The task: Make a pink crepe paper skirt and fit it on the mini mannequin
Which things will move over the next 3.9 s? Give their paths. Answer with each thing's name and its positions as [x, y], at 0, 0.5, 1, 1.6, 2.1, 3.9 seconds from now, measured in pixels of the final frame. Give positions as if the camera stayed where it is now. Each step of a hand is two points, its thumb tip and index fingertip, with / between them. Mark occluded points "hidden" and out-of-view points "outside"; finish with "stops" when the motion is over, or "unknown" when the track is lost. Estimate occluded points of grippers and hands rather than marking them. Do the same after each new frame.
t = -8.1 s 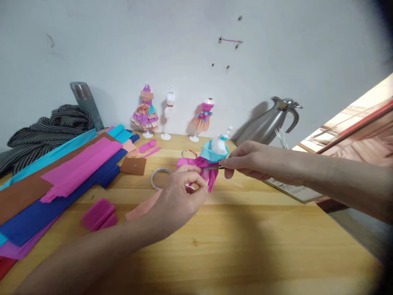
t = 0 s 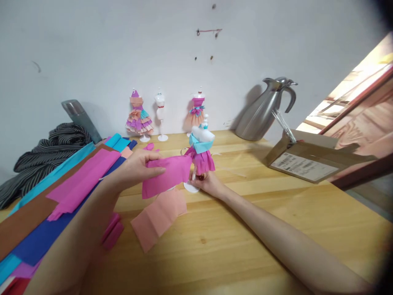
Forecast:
small blue-handled snips: hidden [250, 202] [250, 202] [229, 200] hidden [209, 170]
pink crepe paper skirt: [181, 168] [185, 170] [185, 174] [201, 185] [211, 172] [204, 171]
left hand: [167, 170]/[166, 171] [177, 174]/[166, 180] [178, 178]/[170, 180] [206, 212]/[201, 201] [247, 220]/[236, 189] unknown

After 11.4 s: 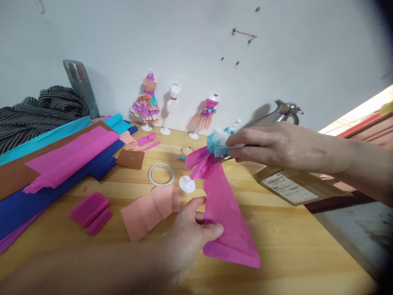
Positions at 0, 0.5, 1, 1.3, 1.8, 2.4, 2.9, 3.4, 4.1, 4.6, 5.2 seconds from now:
small blue-handled snips: [231, 156] [249, 170] [266, 183] [253, 206] [255, 194] [256, 188] [259, 186] [273, 187] [283, 188] [278, 191] [279, 192]
pink crepe paper skirt: [219, 197] [222, 196] [228, 194] [224, 195] [223, 180] [224, 178] [228, 179] [235, 181] [239, 183] [237, 181] [236, 184]
left hand: [225, 228]/[215, 203] [227, 226]/[218, 200] [232, 221]/[225, 193] [226, 215]/[220, 190] [192, 173]/[190, 182] [201, 172]/[196, 177] [202, 170]/[198, 169] [192, 163]/[193, 164] [190, 165]/[187, 165] unknown

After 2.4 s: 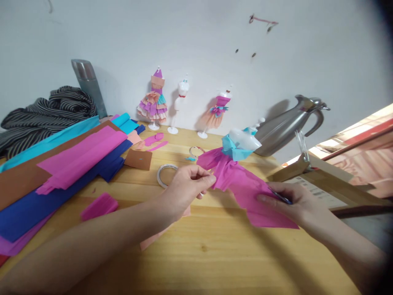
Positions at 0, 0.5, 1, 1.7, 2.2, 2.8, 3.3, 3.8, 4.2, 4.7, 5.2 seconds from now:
small blue-handled snips: [280, 196] [285, 195] [303, 196] [317, 200] [310, 202] [309, 202] [305, 201] [306, 200] [305, 201] [302, 200] [306, 203]
pink crepe paper skirt: [243, 184] [247, 186] [256, 187] [260, 190] [257, 187] [256, 191] [257, 192] [254, 189] stops
left hand: [216, 176]/[211, 182] [217, 174]/[213, 173] [205, 166]/[206, 167] [202, 168]/[198, 167] unknown
right hand: [251, 201]/[259, 206] [255, 199]/[261, 203] [267, 197]/[272, 203] [277, 200]/[290, 210] [273, 205]/[272, 208] [276, 205]/[287, 213] [274, 207]/[282, 213] [273, 206]/[282, 211] [272, 205]/[281, 211] [270, 205]/[277, 210] [274, 208]/[282, 212]

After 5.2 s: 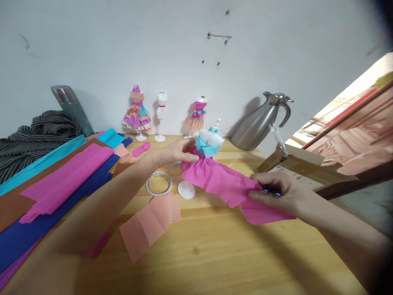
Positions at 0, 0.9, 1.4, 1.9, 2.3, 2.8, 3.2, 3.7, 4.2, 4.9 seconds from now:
small blue-handled snips: [270, 191] [263, 202] [245, 183] [230, 167] [220, 155] [219, 154] [219, 157] stops
pink crepe paper skirt: [230, 185] [229, 192] [220, 188] stops
left hand: [202, 164]/[207, 150] [239, 205]/[233, 206] [242, 205]/[232, 201] [243, 205]/[238, 205] [246, 207]/[237, 206] [244, 208]/[238, 206] stops
right hand: [245, 200]/[256, 203] [253, 215]/[254, 217] unknown

